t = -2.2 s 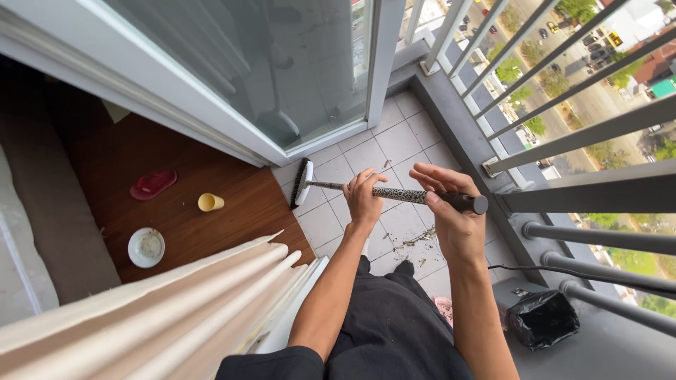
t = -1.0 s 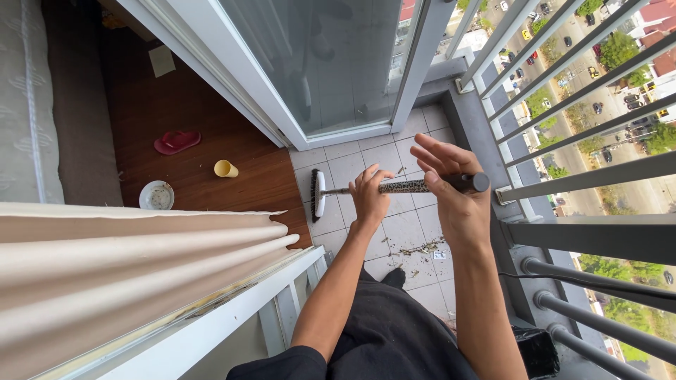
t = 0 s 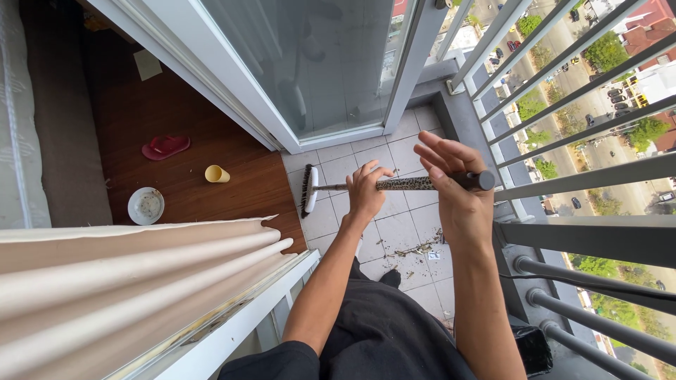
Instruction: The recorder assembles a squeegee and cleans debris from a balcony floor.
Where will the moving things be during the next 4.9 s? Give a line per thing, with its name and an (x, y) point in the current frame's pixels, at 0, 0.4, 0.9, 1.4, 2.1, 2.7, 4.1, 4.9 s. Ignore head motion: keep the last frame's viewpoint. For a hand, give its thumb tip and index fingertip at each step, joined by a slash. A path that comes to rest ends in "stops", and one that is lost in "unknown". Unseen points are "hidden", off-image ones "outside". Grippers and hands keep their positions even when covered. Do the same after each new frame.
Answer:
long-handled squeegee brush with leopard-print handle: (391, 184) (384, 192) (392, 183) (370, 182) (396, 175) (371, 180) (418, 179) (407, 178)
left hand: (380, 186)/(391, 177) (373, 193)/(384, 184) (385, 183)/(397, 175) (363, 183)/(374, 175) (386, 177)/(400, 170) (364, 182)/(376, 174) (400, 181)/(419, 173) (394, 180)/(408, 167)
right hand: (432, 172)/(443, 143) (407, 186)/(410, 161) (425, 175)/(436, 149) (394, 178)/(398, 158) (433, 169)/(446, 146) (392, 175)/(393, 166) (462, 176)/(472, 159) (431, 169)/(440, 132)

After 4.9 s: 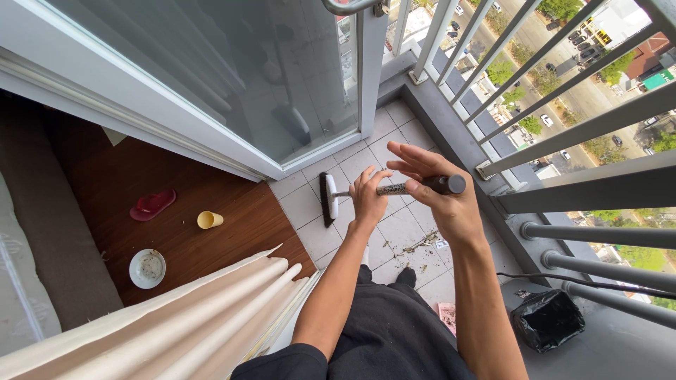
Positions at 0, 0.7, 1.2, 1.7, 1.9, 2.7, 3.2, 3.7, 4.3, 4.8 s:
long-handled squeegee brush with leopard-print handle: (389, 190) (416, 176) (400, 182) (410, 190) (424, 189) (430, 191) (469, 204) (483, 213) (502, 232) (543, 247)
left hand: (379, 190)/(390, 174) (413, 173)/(420, 159) (387, 187)/(402, 173) (395, 193)/(412, 178) (412, 192)/(428, 177) (411, 192)/(429, 183) (447, 207)/(468, 198) (451, 212)/(476, 207) (469, 226)/(489, 216) (506, 240)/(529, 228)
right hand: (405, 186)/(405, 147) (429, 184)/(430, 134) (437, 177)/(445, 142) (436, 196)/(440, 172) (449, 194)/(453, 171) (459, 199)/(464, 181) (504, 216)/(516, 197) (549, 233)/(566, 211) (557, 255)/(564, 237) (614, 276)/(634, 257)

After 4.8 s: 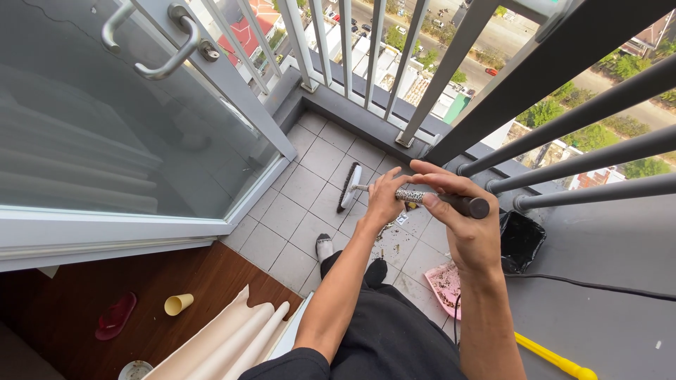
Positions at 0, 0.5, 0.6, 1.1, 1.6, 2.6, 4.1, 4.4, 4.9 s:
long-handled squeegee brush with leopard-print handle: (408, 195) (375, 171) (365, 166) (348, 156) (377, 161) (358, 140) (350, 135) (366, 147) (376, 160)
left hand: (403, 199)/(413, 180) (368, 182)/(386, 165) (360, 178)/(378, 162) (346, 171)/(364, 157) (384, 176)/(394, 159) (354, 158)/(376, 141) (349, 151)/(367, 140) (365, 165)/(384, 153) (371, 177)/(395, 170)
right hand: (423, 201)/(426, 179) (391, 168)/(395, 148) (380, 160)/(383, 142) (347, 144)/(349, 126) (370, 142)/(375, 120) (367, 122)/(377, 102) (346, 122)/(351, 110) (362, 129)/(368, 119) (381, 146)/(394, 132)

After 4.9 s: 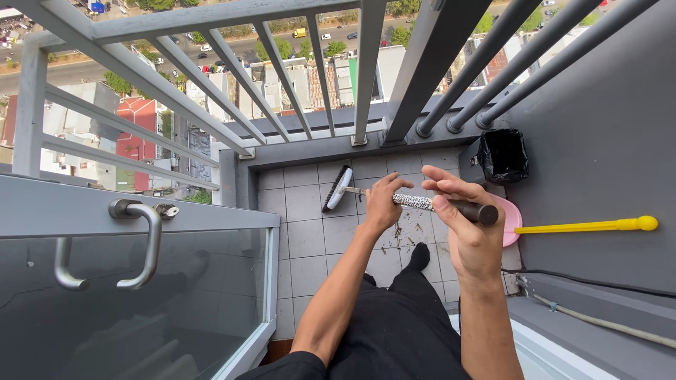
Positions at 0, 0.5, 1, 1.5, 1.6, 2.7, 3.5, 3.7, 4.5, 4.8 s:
long-handled squeegee brush with leopard-print handle: (407, 199) (397, 206) (450, 210) (487, 208) (484, 208) (524, 216) (524, 205) (534, 206) (549, 208) (537, 203)
left hand: (394, 206)/(410, 187) (386, 208)/(397, 193) (429, 211)/(444, 197) (455, 212)/(475, 194) (451, 209)/(470, 193) (487, 215)/(502, 201) (485, 205)/(500, 192) (494, 206)/(507, 195) (502, 204)/(522, 193) (502, 200)/(511, 190)
right hand: (436, 202)/(443, 185) (425, 216)/(425, 204) (494, 216)/(494, 204) (556, 215)/(561, 197) (553, 215)/(556, 197) (589, 229)/(593, 211) (596, 218)/(599, 208) (609, 217)/(610, 209) (636, 220)/(643, 212) (612, 218)/(615, 208)

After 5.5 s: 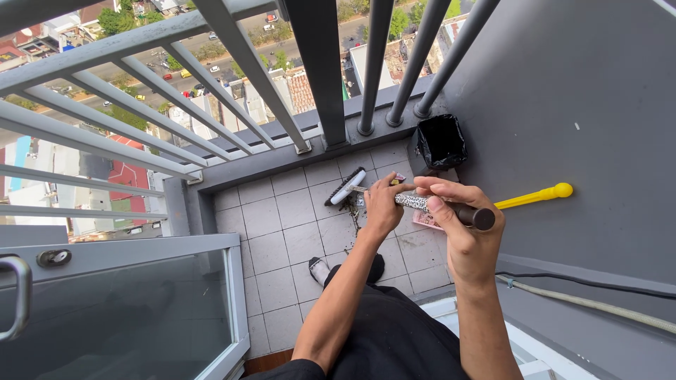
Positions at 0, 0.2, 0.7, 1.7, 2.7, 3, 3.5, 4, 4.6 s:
long-handled squeegee brush with leopard-print handle: (408, 199) (390, 199) (360, 202) (384, 200) (371, 204) (360, 209) (377, 208) (343, 207) (265, 209)
left hand: (396, 202)/(413, 187) (380, 201)/(393, 184) (358, 207)/(360, 189) (391, 192)/(383, 179) (363, 208)/(376, 187) (355, 211)/(364, 193) (374, 211)/(387, 190) (346, 209)/(355, 187) (280, 211)/(283, 191)
right hand: (433, 199)/(435, 190) (416, 202)/(417, 190) (381, 202)/(382, 187) (392, 207)/(389, 196) (394, 201)/(395, 190) (376, 206)/(375, 195) (387, 204)/(385, 195) (348, 206)/(346, 197) (248, 208)/(244, 197)

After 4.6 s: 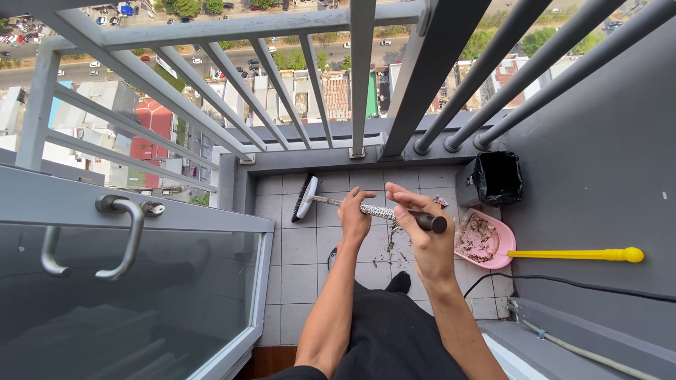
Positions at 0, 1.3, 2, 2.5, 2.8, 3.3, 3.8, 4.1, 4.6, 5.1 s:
long-handled squeegee brush with leopard-print handle: (373, 210) (318, 198) (346, 196) (327, 195) (306, 195) (307, 197) (311, 194) (298, 196) (283, 200) (304, 196)
left hand: (364, 213)/(373, 195) (321, 204)/(330, 188) (354, 207)/(368, 188) (328, 205)/(345, 186) (309, 205)/(323, 186) (316, 207)/(328, 185) (316, 204)/(333, 183) (302, 207)/(317, 185) (293, 205)/(299, 188) (317, 201)/(325, 182)
right hand: (397, 209)/(395, 198) (322, 192)/(321, 179) (342, 183)/(347, 167) (336, 184)/(342, 169) (313, 190)/(314, 175) (301, 192)/(300, 180) (312, 189)/(314, 175) (302, 193)/(303, 180) (278, 201)/(273, 192) (295, 192)/(293, 179)

